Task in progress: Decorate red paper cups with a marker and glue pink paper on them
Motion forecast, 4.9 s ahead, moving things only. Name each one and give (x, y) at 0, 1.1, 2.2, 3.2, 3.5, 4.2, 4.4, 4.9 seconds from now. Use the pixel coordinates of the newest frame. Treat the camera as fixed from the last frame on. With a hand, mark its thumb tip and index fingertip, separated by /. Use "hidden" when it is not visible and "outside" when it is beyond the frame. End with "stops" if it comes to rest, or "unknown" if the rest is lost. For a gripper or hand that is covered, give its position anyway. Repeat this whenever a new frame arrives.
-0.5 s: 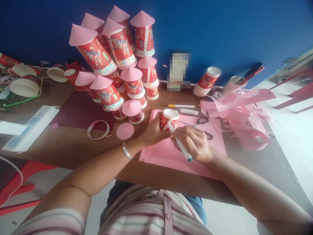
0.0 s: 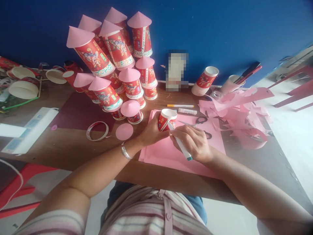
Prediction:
white marker with green end: (181, 144) (186, 140) (186, 143) (180, 144) (179, 142) (181, 142) (177, 144) (176, 141)
left hand: (175, 132)/(167, 116) (171, 130)/(170, 120) (169, 128)/(170, 120) (171, 129)/(165, 117) (172, 129)/(165, 116) (169, 128)/(164, 116) (172, 129)/(163, 116) (175, 128)/(163, 118)

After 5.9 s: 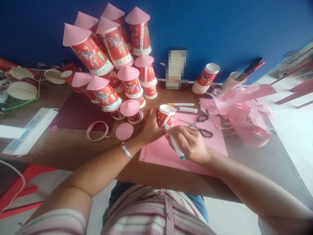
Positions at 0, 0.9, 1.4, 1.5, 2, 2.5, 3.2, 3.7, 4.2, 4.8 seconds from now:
white marker with green end: (175, 143) (175, 143) (176, 142) (176, 142) (178, 142) (180, 140) (186, 140) (184, 139) (184, 143) (184, 142)
left hand: (175, 127)/(162, 116) (173, 125)/(163, 114) (174, 127)/(163, 113) (174, 128)/(164, 114) (170, 126)/(166, 115) (171, 124)/(168, 118) (167, 125)/(170, 116) (167, 125)/(170, 118) stops
right hand: (169, 134)/(166, 134) (168, 134)/(166, 134) (169, 133)/(167, 133) (169, 133)/(168, 133) (171, 132)/(169, 132) (174, 131)/(171, 131) (177, 131)/(173, 129) stops

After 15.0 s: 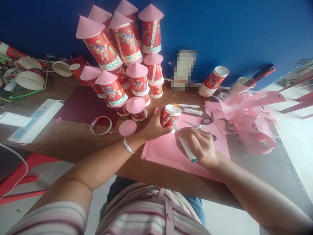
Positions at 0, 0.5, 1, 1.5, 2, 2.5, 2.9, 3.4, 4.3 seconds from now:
white marker with green end: (185, 146) (183, 142) (183, 143) (182, 141) (181, 143) (180, 144) (179, 143) (184, 146) (191, 140)
right hand: (181, 135)/(176, 135) (182, 133)/(174, 131) (183, 135)/(176, 136) (182, 133)/(173, 130) (182, 135)/(174, 135) (179, 135)/(173, 136) (178, 135)/(173, 136) (180, 136)/(175, 138) (185, 130)/(180, 130)

